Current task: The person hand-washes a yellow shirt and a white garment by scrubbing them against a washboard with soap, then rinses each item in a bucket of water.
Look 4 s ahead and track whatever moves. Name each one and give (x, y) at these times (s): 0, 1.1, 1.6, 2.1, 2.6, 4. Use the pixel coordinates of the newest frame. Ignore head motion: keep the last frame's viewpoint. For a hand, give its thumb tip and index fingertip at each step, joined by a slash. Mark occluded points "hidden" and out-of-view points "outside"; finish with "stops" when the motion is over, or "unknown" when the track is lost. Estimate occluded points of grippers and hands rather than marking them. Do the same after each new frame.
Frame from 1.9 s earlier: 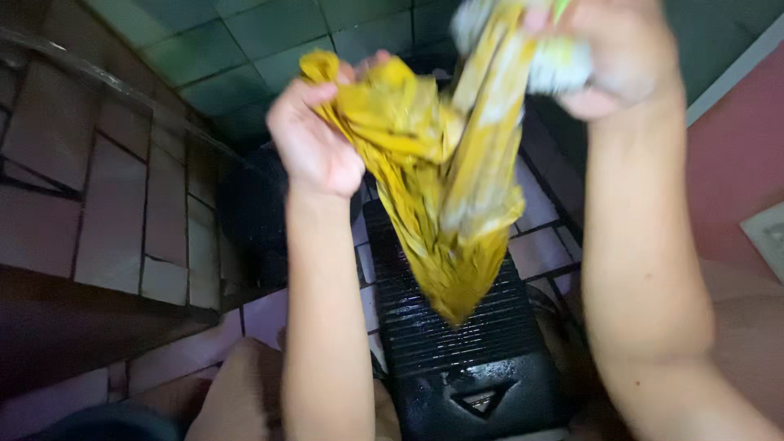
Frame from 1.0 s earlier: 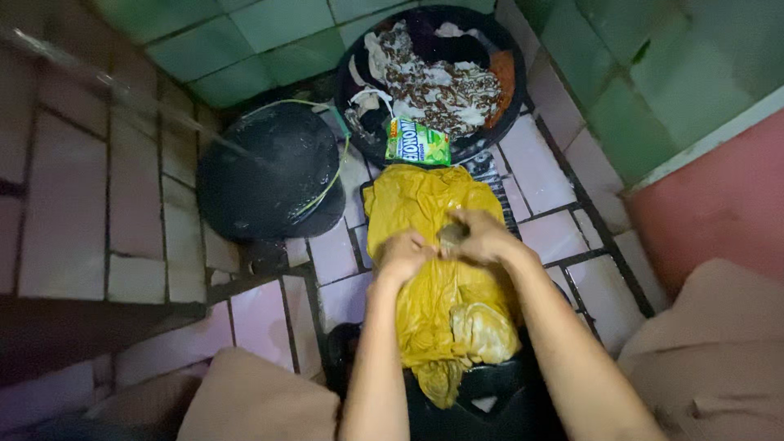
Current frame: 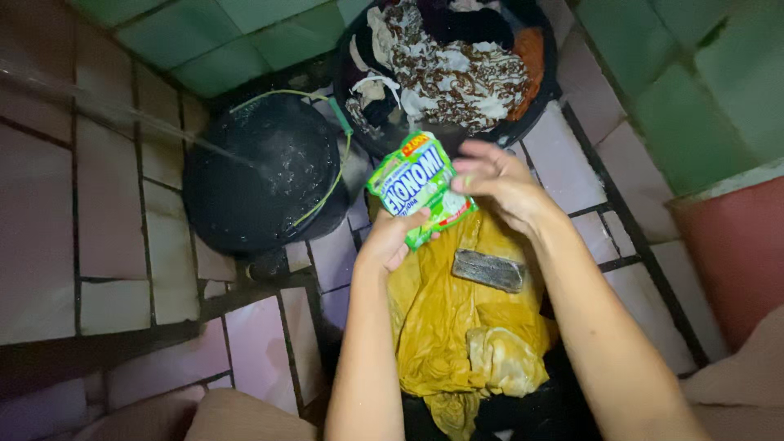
scrub brush: (489, 271) (489, 271) (489, 271) (489, 271) hidden (487, 288)
green soap pouch: (421, 190) (457, 213) (456, 224) (444, 216) (443, 220) (400, 152)
left hand: (428, 212)/(427, 191) (444, 242)/(450, 230) (434, 194)/(444, 198) (430, 183)/(436, 188) (420, 189)/(423, 194) (349, 169)/(361, 176)
right hand: (457, 187)/(460, 151) (477, 170)/(466, 159) (464, 193)/(459, 174) (449, 187)/(450, 168) (467, 184)/(469, 166) (486, 292)/(469, 242)

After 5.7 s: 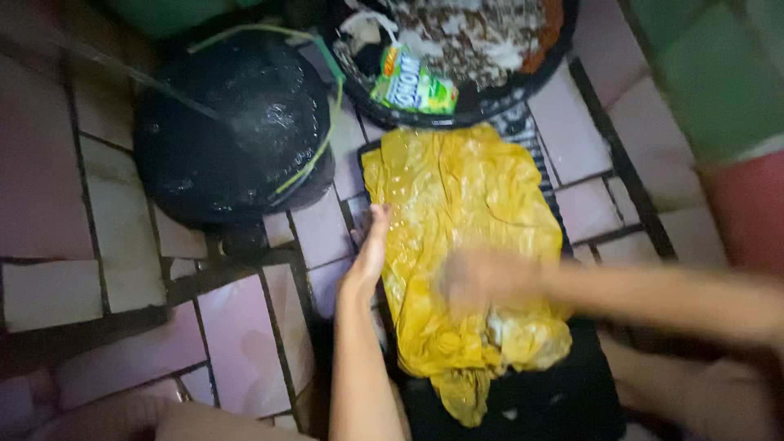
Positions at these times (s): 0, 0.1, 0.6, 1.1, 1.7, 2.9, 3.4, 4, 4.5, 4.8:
yellow shirt: (466, 251) (466, 251) (466, 251) (466, 251) (452, 256) (467, 259) (462, 245) (468, 242) (503, 243) (514, 157)
scrub brush: (459, 279) (446, 287) (390, 148) (441, 226) (498, 183) (490, 129) (482, 196) (439, 159) (495, 30) (495, 30)
left hand: (376, 203)/(387, 203) (358, 192)/(397, 208) (327, 178)/(367, 175) (350, 177)/(379, 184) (529, 284)/(465, 250) (474, 296)/(385, 257) (464, 291)/(379, 249) (465, 285)/(385, 245) (434, 187)/(452, 189) (485, 98)/(466, 120)
right hand: (443, 298)/(447, 290) (433, 301)/(452, 291) (375, 194)/(388, 182) (416, 239)/(433, 229) (486, 182)/(512, 171) (467, 159)/(489, 151) (463, 201)/(488, 192) (422, 184)/(445, 181) (517, 153)/(483, 70) (499, 155)/(513, 130)

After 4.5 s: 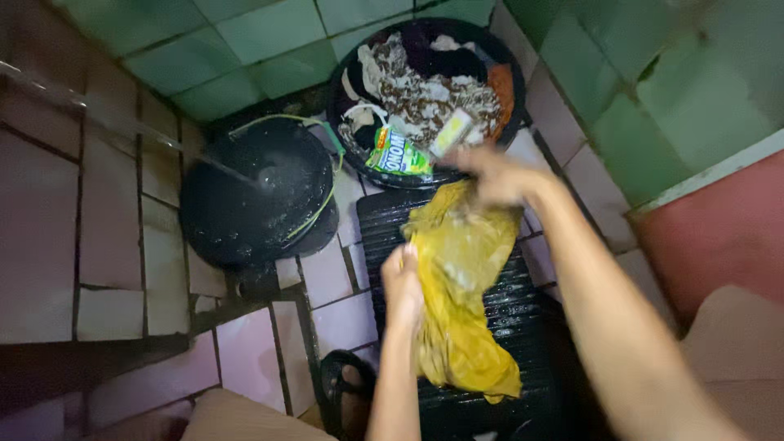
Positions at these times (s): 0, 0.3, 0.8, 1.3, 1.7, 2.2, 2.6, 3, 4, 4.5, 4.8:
yellow shirt: (459, 282) (446, 215) (421, 241) (418, 253) (422, 271) (426, 292) (438, 284) (423, 256) (441, 253) (426, 248) (425, 247)
left hand: (411, 245)/(426, 246) (429, 182)/(422, 195) (423, 252)/(408, 241) (421, 220)/(404, 208) (421, 249)/(415, 248) (417, 248)/(410, 241) (435, 270)/(423, 268) (415, 250)/(405, 248) (425, 217)/(411, 221) (415, 234)/(415, 237) (412, 232)/(408, 239)
right hand: (473, 218)/(441, 161) (455, 219)/(463, 201) (427, 223)/(435, 216) (421, 235)/(429, 233) (427, 246)/(435, 249) (430, 269)/(439, 264) (435, 269)/(444, 270) (423, 247)/(439, 239) (448, 214)/(457, 216) (440, 226)/(444, 231) (435, 232)/(438, 234)

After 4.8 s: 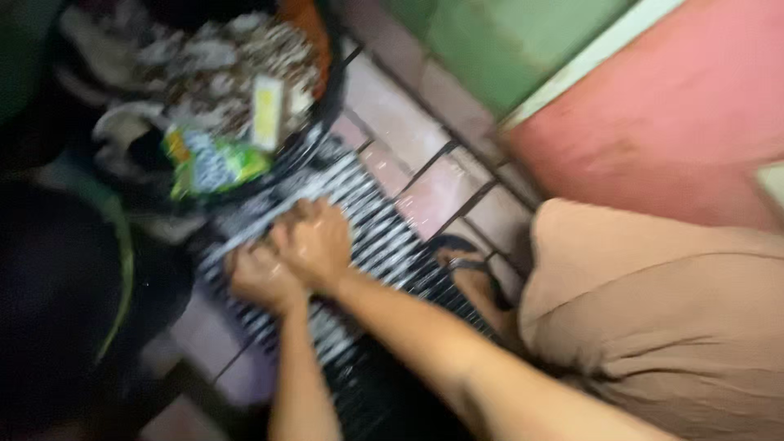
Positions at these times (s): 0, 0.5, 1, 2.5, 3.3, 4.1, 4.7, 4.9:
yellow shirt: (279, 251) (298, 242) (304, 276) (277, 271) (290, 317) (259, 330) outside hidden
left hand: (253, 241)/(257, 247) (255, 234)/(256, 233) (290, 284)/(291, 285) (252, 273)/(268, 280) (195, 273)/(207, 275) (253, 286)/(245, 267) outside outside
right hand: (277, 234)/(285, 230) (281, 216)/(294, 220) (307, 284)/(313, 268) (269, 275)/(278, 269) (279, 216)/(298, 232) (196, 249)/(196, 253) outside unknown

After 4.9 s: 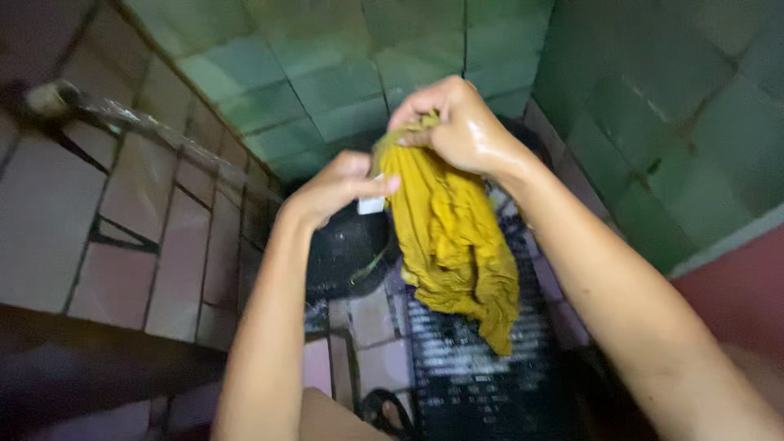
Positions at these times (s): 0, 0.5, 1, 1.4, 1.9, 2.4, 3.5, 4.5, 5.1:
yellow shirt: (451, 233) (302, 176) (316, 227) (319, 245) (272, 192) (316, 254) (236, 205) (320, 253) (334, 222)
left hand: (393, 186)/(391, 186) (282, 194)/(270, 190) (329, 279)/(326, 272) (312, 278)/(307, 279) (223, 199)/(193, 187) (323, 290)/(321, 274) (173, 102)/(168, 99) (353, 291)/(312, 261) (316, 223)/(328, 179)
right hand: (403, 139)/(397, 131) (304, 123)/(300, 123) (346, 265)/(344, 258) (348, 266)/(337, 249) (237, 147)/(246, 140) (353, 275)/(345, 270) (198, 149)/(190, 128) (303, 225)/(308, 231) (424, 218)/(416, 238)

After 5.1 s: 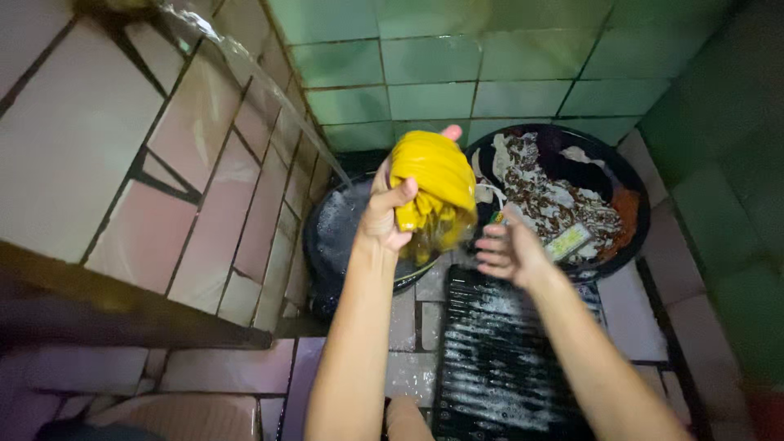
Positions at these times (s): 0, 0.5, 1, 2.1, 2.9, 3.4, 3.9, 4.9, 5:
yellow shirt: (432, 190) (445, 239) (408, 243) outside stops
scrub brush: (567, 243) (567, 243) (567, 243) (567, 243) (567, 243) (536, 230) (572, 186) (622, 250) (622, 250)
off-white and black garment: (488, 194) (488, 194) (488, 194) (488, 194) (488, 194) (474, 186) (483, 171) (517, 203) (515, 239)
left hand: (412, 185)/(436, 135) (378, 167)/(441, 164) (426, 201)/(409, 184) outside (433, 247)/(400, 233) (473, 202)/(476, 193) (466, 155)/(471, 156) (530, 76)/(519, 85) (514, 131)/(510, 142)
right hand: (509, 212)/(486, 230) (478, 235)/(438, 229) (390, 264)/(394, 255) outside (524, 242)/(524, 232) (550, 226)/(539, 213) (561, 198)/(596, 171) (545, 222)/(554, 208) (550, 241)/(556, 231)

